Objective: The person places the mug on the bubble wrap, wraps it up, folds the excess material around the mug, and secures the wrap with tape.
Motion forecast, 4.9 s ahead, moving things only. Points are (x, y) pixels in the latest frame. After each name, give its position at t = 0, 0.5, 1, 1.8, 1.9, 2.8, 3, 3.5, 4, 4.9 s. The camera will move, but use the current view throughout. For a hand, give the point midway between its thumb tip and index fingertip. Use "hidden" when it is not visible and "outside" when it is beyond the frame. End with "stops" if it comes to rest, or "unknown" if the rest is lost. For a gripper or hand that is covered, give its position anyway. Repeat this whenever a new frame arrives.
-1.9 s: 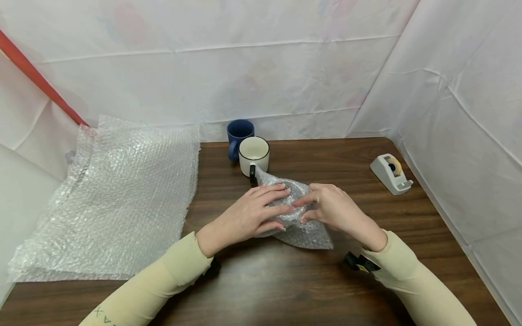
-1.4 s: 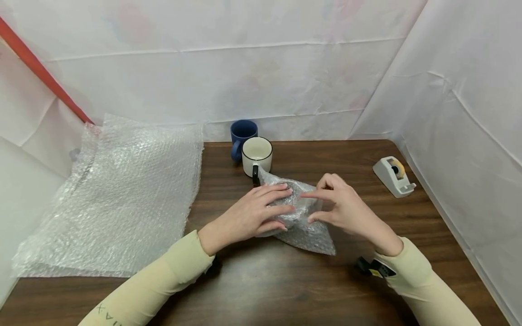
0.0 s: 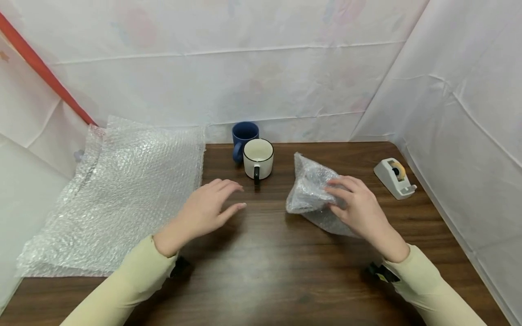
bubble-wrapped bundle: (318, 193) (322, 174) (318, 159) (317, 151) (317, 151) (318, 152) stops
bubble wrap sheet: (126, 198) (126, 198) (125, 199) (124, 205) (124, 205) (146, 189) (162, 193) (244, 197) (260, 230) (270, 241)
left hand: (237, 199) (200, 200) (188, 209) (174, 213) (170, 214) (165, 194) (187, 209) (232, 256) (229, 272) (213, 241)
right hand: (320, 199) (325, 176) (319, 159) (317, 150) (317, 150) (330, 152) (329, 154) (319, 162) (320, 197) (331, 213)

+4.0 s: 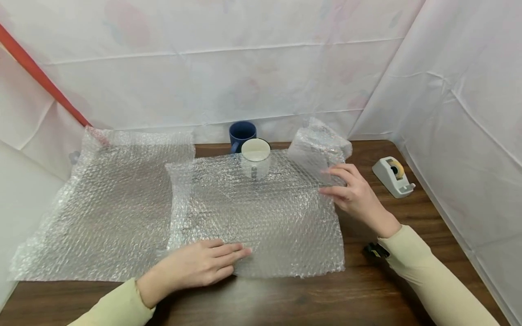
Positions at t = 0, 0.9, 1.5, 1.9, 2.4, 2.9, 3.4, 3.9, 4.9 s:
bubble wrap sheet: (256, 216) (267, 230) (266, 230) (266, 232) (267, 233) (268, 233) (268, 234) (268, 234) hidden
white mug with black rim and handle: (255, 158) (255, 158) (255, 158) (255, 158) (255, 158) (255, 158) (255, 158) (254, 157) (266, 201)
left hand: (224, 269) (208, 236) (207, 237) (209, 237) (214, 234) stops
right hand: (319, 191) (330, 211) (317, 204) (308, 224) (307, 219) (282, 199) (247, 178) (246, 173) (283, 220)

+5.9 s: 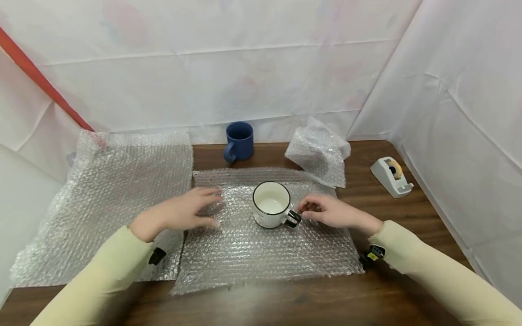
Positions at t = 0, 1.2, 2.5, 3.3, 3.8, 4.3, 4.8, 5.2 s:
left hand: (213, 210) (202, 178) (246, 203) (249, 203) stops
right hand: (294, 213) (300, 225) (300, 226) (326, 232) (311, 211) (285, 195) (280, 193) (308, 190)

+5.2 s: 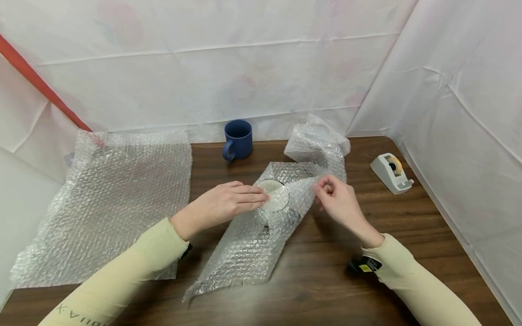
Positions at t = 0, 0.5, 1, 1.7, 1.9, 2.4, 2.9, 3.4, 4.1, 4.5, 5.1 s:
bubble wrap sheet: (259, 228) (260, 227) (259, 225) (258, 226) (258, 226) (258, 226) (260, 225) (261, 225) (275, 206) (278, 207) (279, 206)
left hand: (250, 205) (250, 205) (251, 203) (252, 198) (253, 197) (251, 201) (215, 261) (204, 245) (252, 183) (263, 182) (268, 178)
right hand: (308, 188) (304, 179) (298, 181) (284, 200) (282, 202) (274, 209) (274, 209) (274, 209) (275, 210) (281, 213) (287, 196)

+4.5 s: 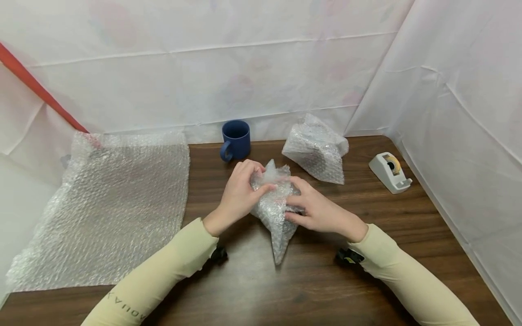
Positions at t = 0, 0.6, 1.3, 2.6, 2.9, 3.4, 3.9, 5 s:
strip of clear tape: hidden hidden hidden hidden hidden (409, 172) hidden (298, 187)
left hand: (261, 183) (266, 179) (276, 202) unknown
right hand: (280, 215) (286, 197) (287, 192) (396, 176) (396, 178) (418, 174) unknown

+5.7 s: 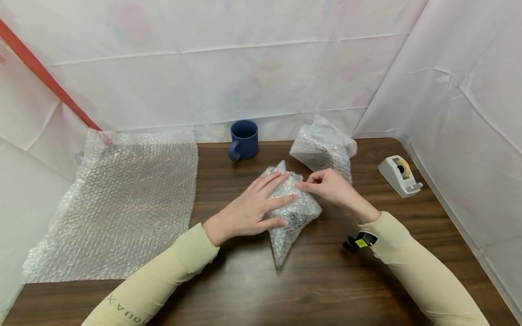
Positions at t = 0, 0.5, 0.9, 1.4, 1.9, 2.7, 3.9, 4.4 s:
bubble wrap sheet: (290, 210) (289, 210) (289, 210) (290, 210) (289, 210) (287, 210) (277, 206) (274, 199)
right hand: (296, 190) (294, 192) (294, 191) (294, 179) (286, 194) (292, 193) (279, 219) (278, 209)

